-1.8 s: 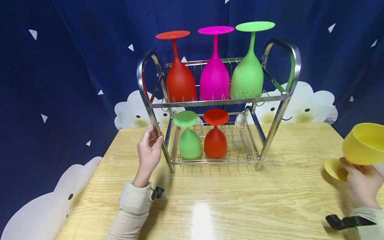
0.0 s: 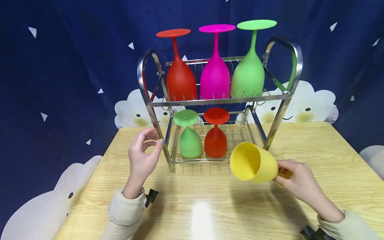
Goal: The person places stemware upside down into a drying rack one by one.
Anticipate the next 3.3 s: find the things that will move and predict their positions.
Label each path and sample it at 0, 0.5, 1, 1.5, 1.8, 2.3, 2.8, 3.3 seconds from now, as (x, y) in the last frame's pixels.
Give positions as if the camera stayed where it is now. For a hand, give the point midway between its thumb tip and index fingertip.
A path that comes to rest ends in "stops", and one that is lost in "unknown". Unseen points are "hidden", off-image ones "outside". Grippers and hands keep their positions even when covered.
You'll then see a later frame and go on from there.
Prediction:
yellow plastic wine glass: (261, 165) (239, 175) (237, 174) (230, 156) (231, 153) (237, 158) (240, 160) (245, 143)
left hand: (162, 135) (222, 165) (221, 169) (210, 156) (211, 155) (216, 160) (210, 161) (160, 139)
right hand: (272, 171) (255, 171) (252, 169) (251, 167) (253, 150) (262, 146) (263, 142) (257, 132)

